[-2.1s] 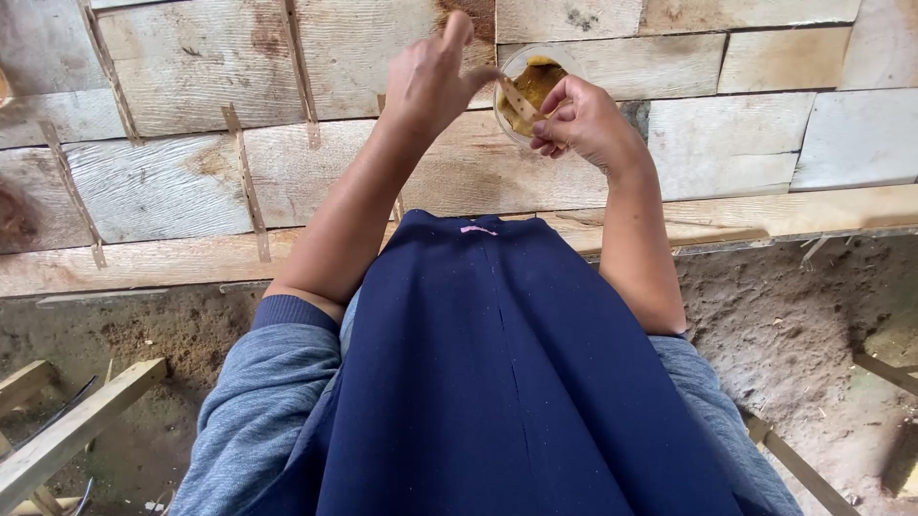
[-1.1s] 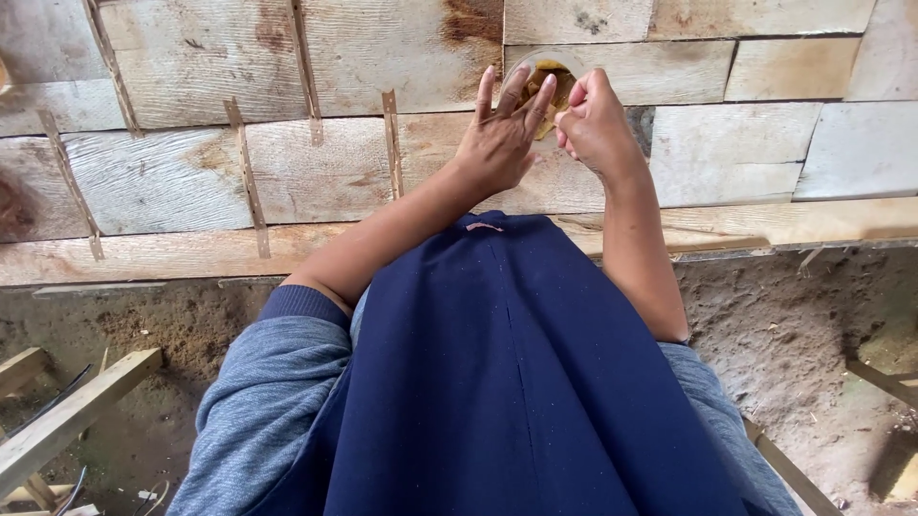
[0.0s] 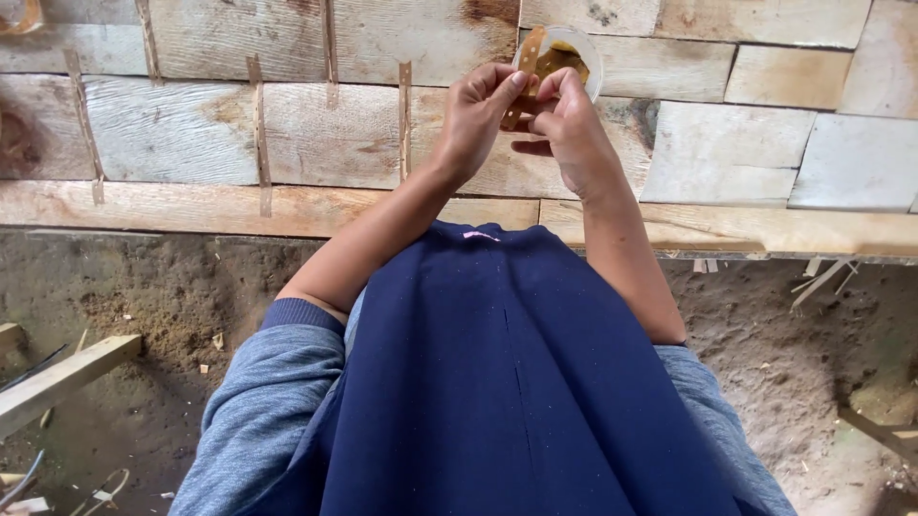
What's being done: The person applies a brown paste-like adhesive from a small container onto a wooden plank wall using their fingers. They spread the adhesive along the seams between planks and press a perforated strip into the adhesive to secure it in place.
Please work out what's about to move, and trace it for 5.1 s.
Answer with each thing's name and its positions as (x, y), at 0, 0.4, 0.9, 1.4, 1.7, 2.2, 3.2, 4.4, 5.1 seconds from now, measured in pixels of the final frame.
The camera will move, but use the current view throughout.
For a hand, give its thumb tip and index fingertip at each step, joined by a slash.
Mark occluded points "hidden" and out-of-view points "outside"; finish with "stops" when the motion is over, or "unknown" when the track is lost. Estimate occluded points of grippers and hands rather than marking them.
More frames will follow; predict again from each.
short perforated brown tape strip: (526, 69) outside outside outside outside outside outside outside outside
left hand: (523, 75)/(534, 83) (472, 42)/(472, 35) outside outside outside outside outside outside outside
right hand: (531, 116)/(542, 98) (488, 52)/(468, 40) outside outside outside outside outside outside outside

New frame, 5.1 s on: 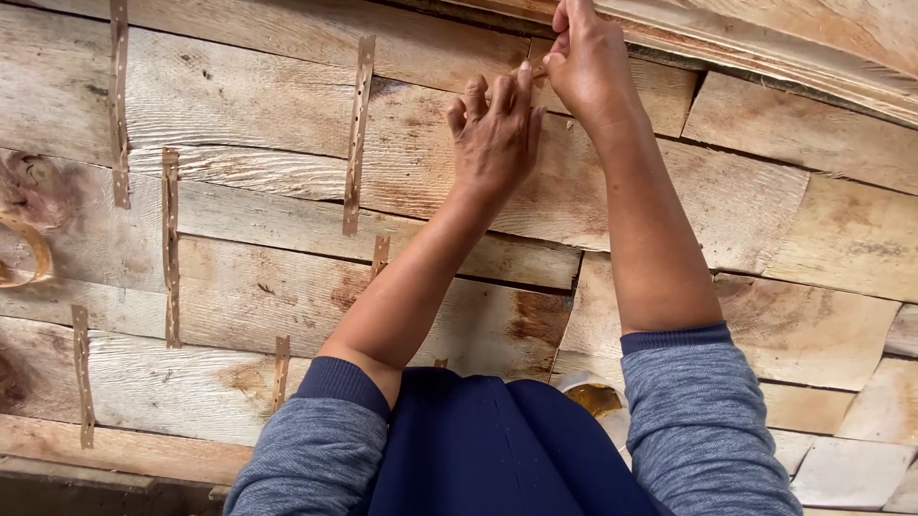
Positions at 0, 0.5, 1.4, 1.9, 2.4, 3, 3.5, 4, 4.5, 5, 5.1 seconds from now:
short perforated brown tape strip: (539, 69) hidden hidden hidden (605, 81) (690, 136) (745, 107) (707, 108) (697, 107) stops
left hand: (540, 111)/(524, 66) (526, 124)/(531, 64) (513, 116)/(522, 66) (524, 96)/(520, 54) (604, 100)/(567, 53) (671, 152)/(672, 74) (659, 151)/(691, 121) (670, 155)/(691, 122) (659, 163)/(690, 122) (662, 157)/(681, 133) (670, 156)/(684, 130)
right hand: (556, 61)/(555, 33) (561, 61)/(548, 52) (555, 123)/(531, 52) (556, 125)/(553, 56) (610, 140)/(643, 52) (706, 130)/(698, 129) (756, 101)/(754, 104) (713, 95)/(721, 109) (701, 93)/(695, 109) (701, 96)/(714, 103) (696, 95)/(718, 100)

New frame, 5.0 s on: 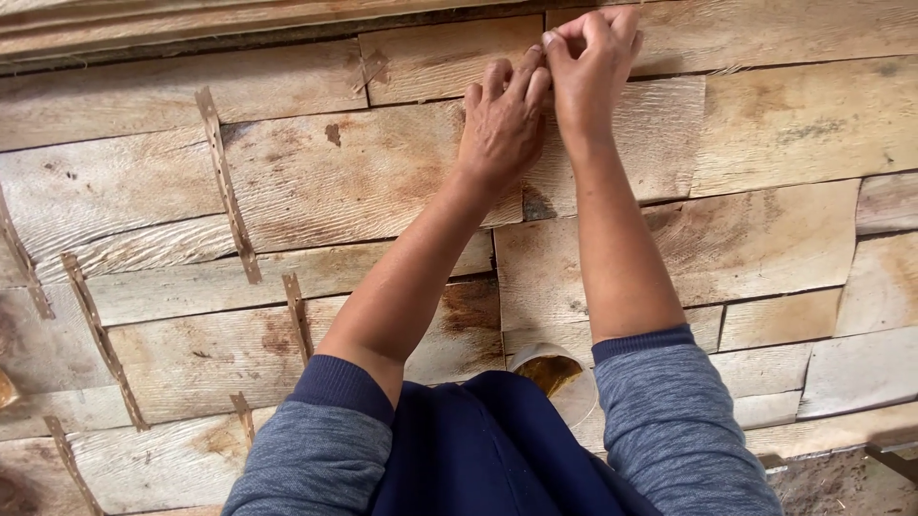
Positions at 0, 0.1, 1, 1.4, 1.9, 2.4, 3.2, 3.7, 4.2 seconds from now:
left hand: (533, 109)/(543, 79) (540, 107)/(545, 75) (522, 99)/(533, 56) (528, 111)/(537, 71) (457, 384)/(467, 363) (359, 470)/(362, 447) (311, 173)/(293, 110) (316, 92)/(285, 35) (314, 81)/(265, 25)
right hand: (549, 34)/(561, 39) (545, 35)/(562, 34) (553, 31)/(599, 13) (572, 31)/(591, 23) (487, 259)/(491, 233) (337, 454)/(334, 441) (382, 62)/(385, 25) unknown

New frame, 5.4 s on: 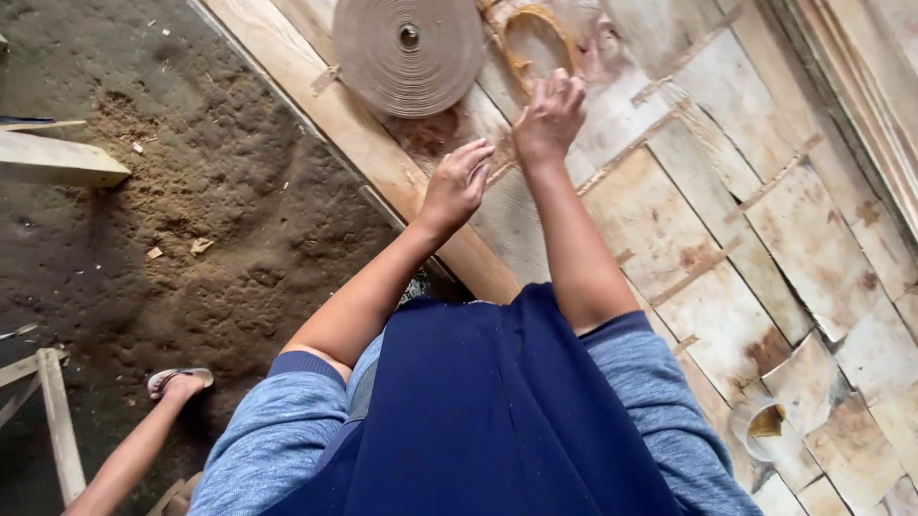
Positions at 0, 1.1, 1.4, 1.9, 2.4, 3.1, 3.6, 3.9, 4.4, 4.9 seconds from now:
long curled perforated brown tape strip: (539, 49) (568, 245) (551, 236) (575, 262) (571, 256) (564, 259) (568, 216) (579, 222) (541, 203) (600, 276)
left hand: (489, 169)/(495, 150) (463, 124)/(513, 126) (554, 238)/(547, 245) (505, 134)/(521, 134) (544, 199)/(549, 165) (547, 137)/(562, 149) (501, 111)/(515, 99) (524, 93)/(526, 97) (519, 141)/(538, 127) (626, 246)/(610, 227)
right hand: (538, 113)/(538, 93) (633, 254)/(583, 223) (565, 173)/(538, 166) (637, 204)/(640, 204) (602, 203)/(593, 186) (620, 203)/(623, 195) (519, 107)/(518, 115) (530, 103)/(531, 106) (620, 123)/(614, 109) (719, 254)/(708, 232)

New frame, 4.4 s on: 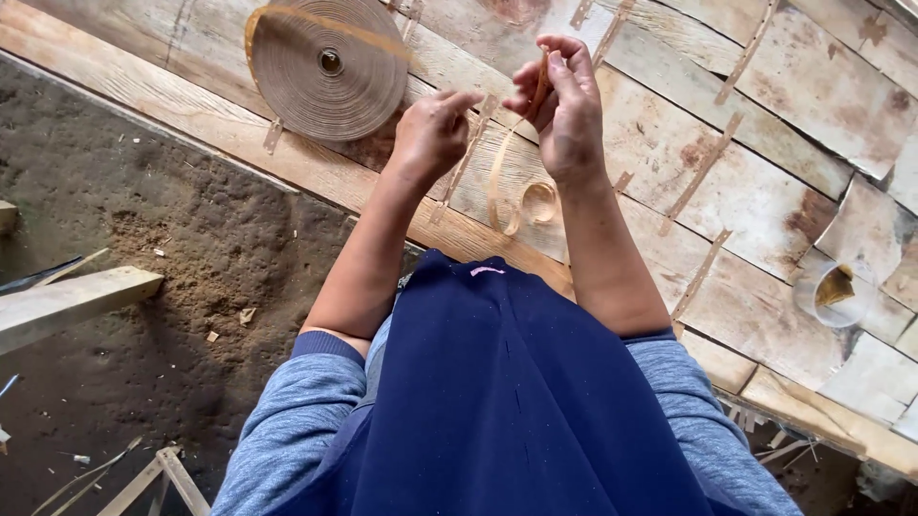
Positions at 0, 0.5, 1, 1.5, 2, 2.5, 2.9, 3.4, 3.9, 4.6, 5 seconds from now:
long curled perforated brown tape strip: (514, 165) (617, 218) (836, 313) (759, 266) (770, 255) (826, 274) (880, 272) (849, 239) (861, 200) (860, 192) (862, 187)
left hand: (466, 116)/(480, 93) (610, 174)/(589, 160) (846, 320)/(818, 333) (839, 302)/(827, 323) outside outside outside outside outside outside outside
right hand: (552, 58)/(540, 46) (700, 151)/(682, 131) outside (831, 327)/(848, 283) (795, 310)/(810, 278) outside outside outside outside outside outside

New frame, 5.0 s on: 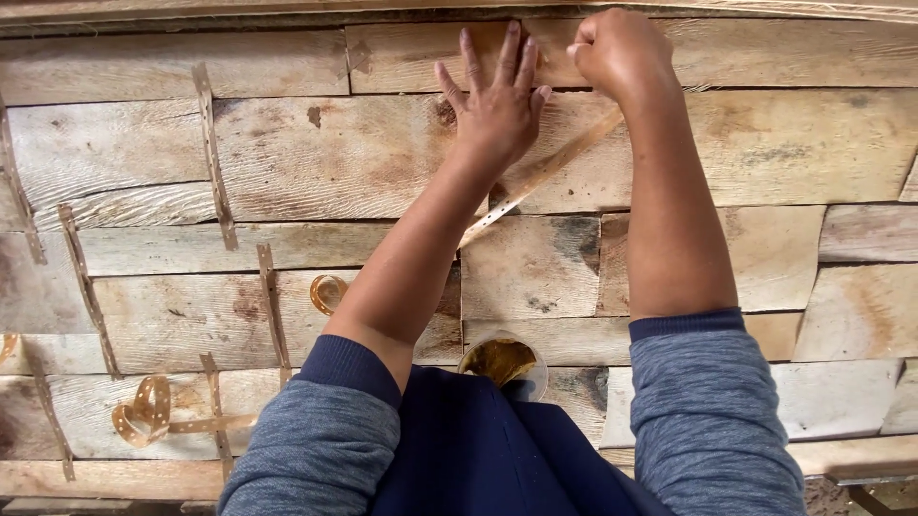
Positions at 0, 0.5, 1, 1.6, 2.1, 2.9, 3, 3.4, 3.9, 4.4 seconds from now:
long curled perforated brown tape strip: (488, 222) (496, 215) (489, 217) (311, 414) (314, 513) (351, 403) (350, 405) outside (315, 506) (327, 471)
left hand: (547, 87)/(534, 35) (539, 69)/(529, 24) (518, 58)/(501, 24) (536, 383)/(556, 309) (441, 508)/(449, 494) (474, 399)/(467, 429) (467, 414)/(466, 442) outside outside (428, 387)/(504, 370)
right hand: (575, 54)/(570, 74) (556, 51)/(567, 59) (560, 53)/(566, 62) (577, 384)/(584, 357) outside (491, 418)/(476, 376) (492, 406)/(477, 368) (493, 396)/(482, 361) (507, 470)/(490, 440) (478, 449)/(473, 450)

